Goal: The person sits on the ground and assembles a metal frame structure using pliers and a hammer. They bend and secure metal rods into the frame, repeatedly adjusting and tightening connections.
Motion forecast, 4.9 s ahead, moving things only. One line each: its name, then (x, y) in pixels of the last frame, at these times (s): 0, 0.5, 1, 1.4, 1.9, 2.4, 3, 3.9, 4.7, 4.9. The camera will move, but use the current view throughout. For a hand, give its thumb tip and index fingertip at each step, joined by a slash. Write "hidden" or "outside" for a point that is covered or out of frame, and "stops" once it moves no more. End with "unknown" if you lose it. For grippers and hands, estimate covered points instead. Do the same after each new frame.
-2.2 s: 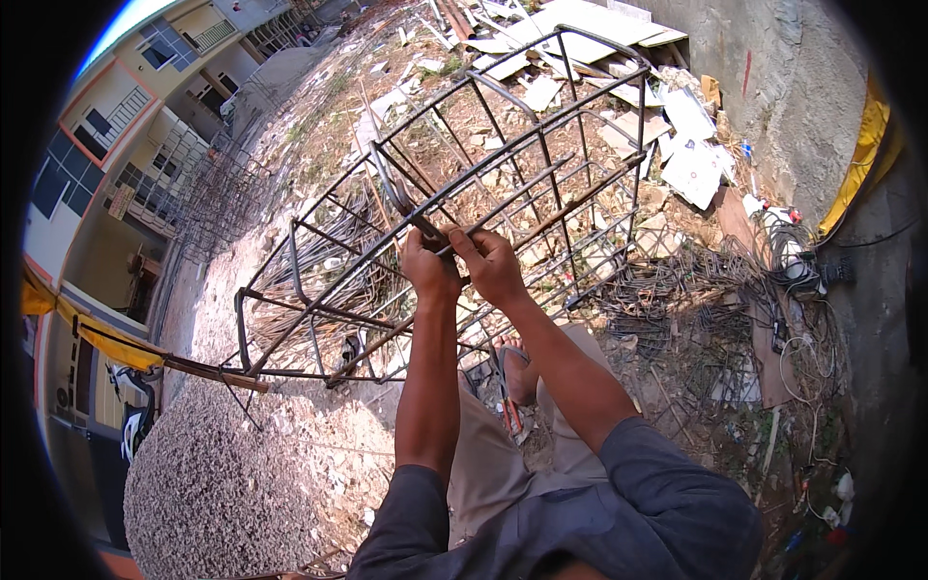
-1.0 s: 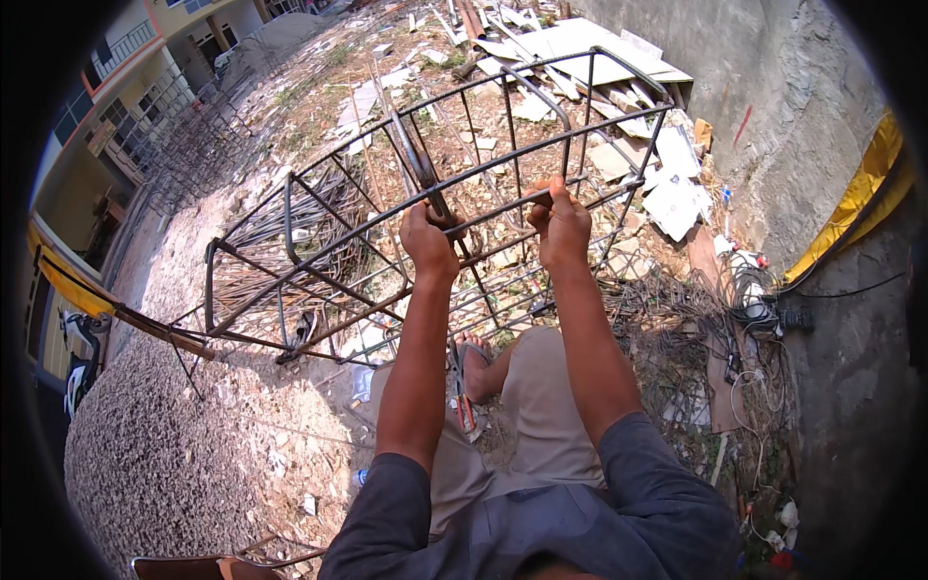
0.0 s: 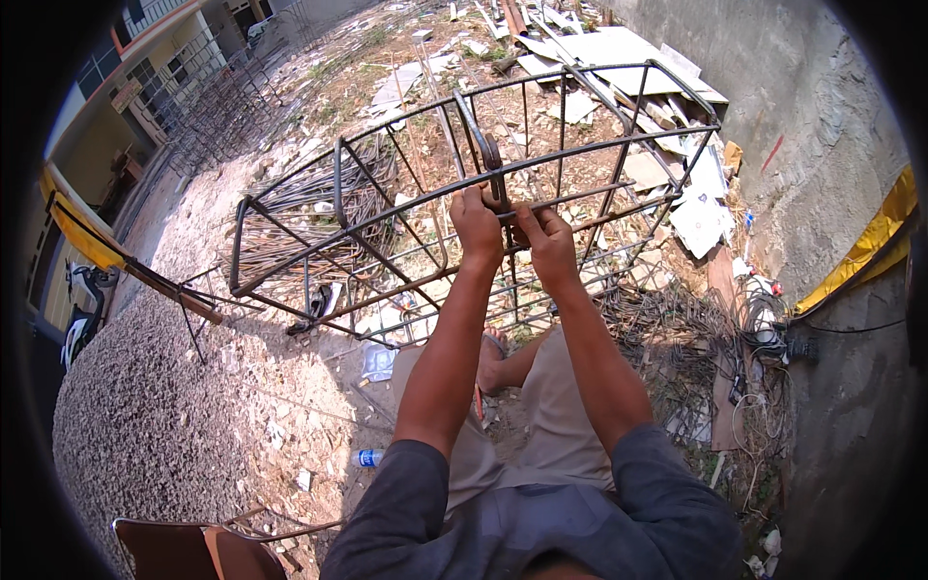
left hand: (472, 185)/(484, 192) (471, 187)/(486, 194) (470, 191)/(483, 199) (471, 185)/(484, 196) (469, 179)/(479, 182) (491, 221)/(501, 212) (498, 217)/(506, 208) (497, 218)/(510, 222) stops
right hand: (522, 209)/(511, 208) (512, 212)/(509, 196) (511, 212)/(504, 207) (510, 210)/(504, 207) (504, 211)/(501, 211) (507, 213)/(505, 202) (513, 209)/(517, 195) (599, 178)/(591, 198) stops

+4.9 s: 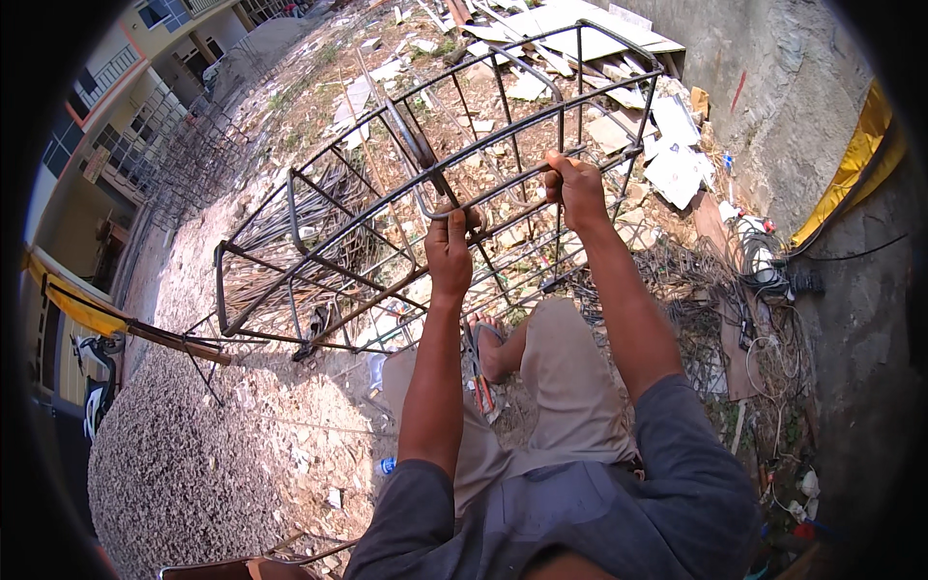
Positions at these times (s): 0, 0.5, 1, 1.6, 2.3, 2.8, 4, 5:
bent steel rebar rod: (451, 213) (450, 212) (453, 216) (453, 213) (432, 217) (432, 205) (437, 189) (449, 203)
left hand: (456, 211)/(470, 213) (457, 210)/(468, 209) (458, 212)/(471, 211) (459, 211)/(471, 213) (438, 213)/(451, 211) (430, 206)/(442, 204) (422, 198)/(440, 193) (457, 201)/(467, 200)
right hand: (550, 151)/(543, 165) (551, 150)/(546, 168) (552, 152)/(542, 164) (553, 151)/(543, 167) (561, 241)/(559, 259) (612, 321)/(608, 329) (574, 350)/(573, 349) (598, 362)/(610, 337)

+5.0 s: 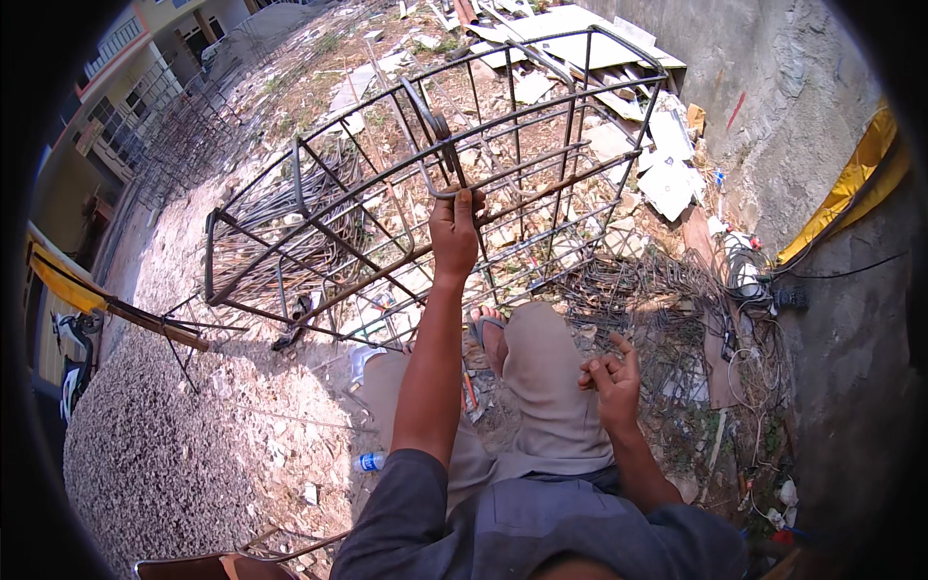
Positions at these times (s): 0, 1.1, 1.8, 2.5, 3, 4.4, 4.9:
thin tie wire: (599, 360) (624, 306) (664, 272) (567, 229) (513, 198) (493, 209) (483, 208)
left hand: (464, 191)/(473, 192) (466, 198)/(476, 198) (469, 198)/(476, 197) (465, 199)/(453, 188) (467, 200)/(463, 192) (471, 201)/(462, 203) (474, 209)/(467, 211)
right hand: (593, 362)/(605, 338) (641, 298)/(636, 280) (676, 267)/(675, 245) (581, 240)/(572, 227) (529, 200)/(520, 193) (503, 208)/(511, 199) (433, 237)/(435, 215)

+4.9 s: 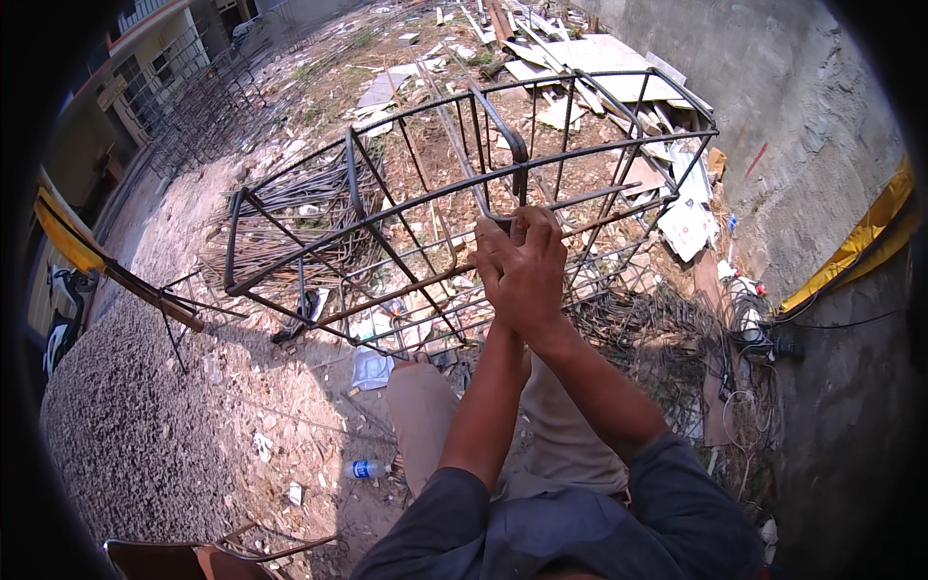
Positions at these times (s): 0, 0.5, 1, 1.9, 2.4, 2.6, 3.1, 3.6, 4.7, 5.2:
left hand: (520, 230)/(512, 230) (520, 223)/(512, 223) (521, 222)/(515, 218) (508, 217)/(519, 216) (502, 217)/(513, 213) (501, 218)/(514, 210) (497, 218)/(504, 212) (499, 217)/(505, 211) (510, 219)/(519, 219) (509, 219)/(517, 216)
right hand: (482, 253)/(488, 231) (527, 233)/(533, 223) (549, 203)/(547, 209) (561, 230)/(550, 229) (532, 224)/(528, 225) (528, 216)/(521, 213) (536, 218)/(529, 219) (532, 224)/(523, 219) (534, 239)/(531, 234) (541, 214)/(536, 210)

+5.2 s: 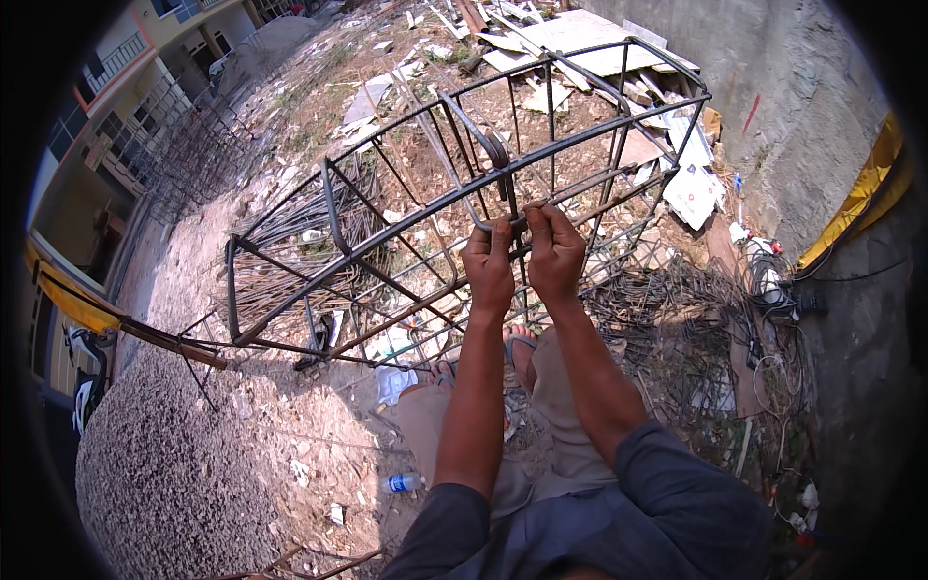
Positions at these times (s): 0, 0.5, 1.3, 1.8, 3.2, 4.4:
thin tie wire: (522, 222) (513, 220) (499, 228) (506, 242) (509, 233) (513, 239)
right hand: (531, 214)/(525, 210) (519, 205)/(520, 194) (477, 226)/(498, 229) (507, 245)/(522, 235) (513, 241)/(519, 237) (526, 226)/(518, 230)

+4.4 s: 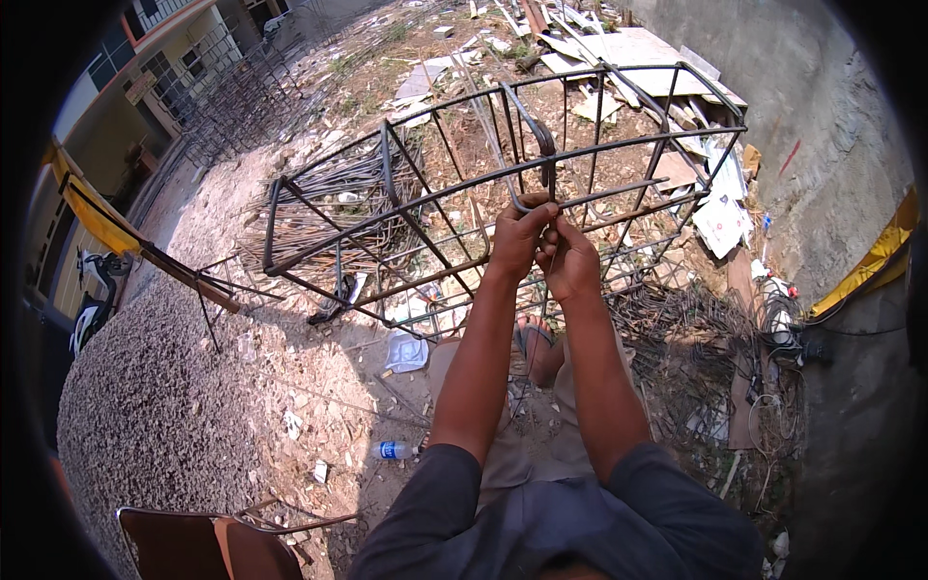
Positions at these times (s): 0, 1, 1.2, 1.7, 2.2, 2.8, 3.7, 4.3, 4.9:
orange-handled pliers: (503, 388) (503, 388) (503, 388) (503, 388) (497, 387) (518, 375) (574, 361) (580, 308) (580, 266)
left hand: (551, 206)/(548, 201) (450, 447)/(437, 444) (455, 450)/(443, 444) (412, 358)/(416, 356) (500, 371)/(490, 371) (511, 396)/(510, 389) (572, 433)/(582, 399) (534, 314)/(533, 300) (550, 326)/(551, 304)
right hand: (564, 215)/(556, 218) (457, 340)/(463, 343) (460, 341)/(466, 343) (590, 298)/(591, 304) (593, 330)/(588, 334) (526, 317)/(531, 308) (563, 361)/(559, 377) (570, 322)/(566, 331) (581, 294)/(578, 272)

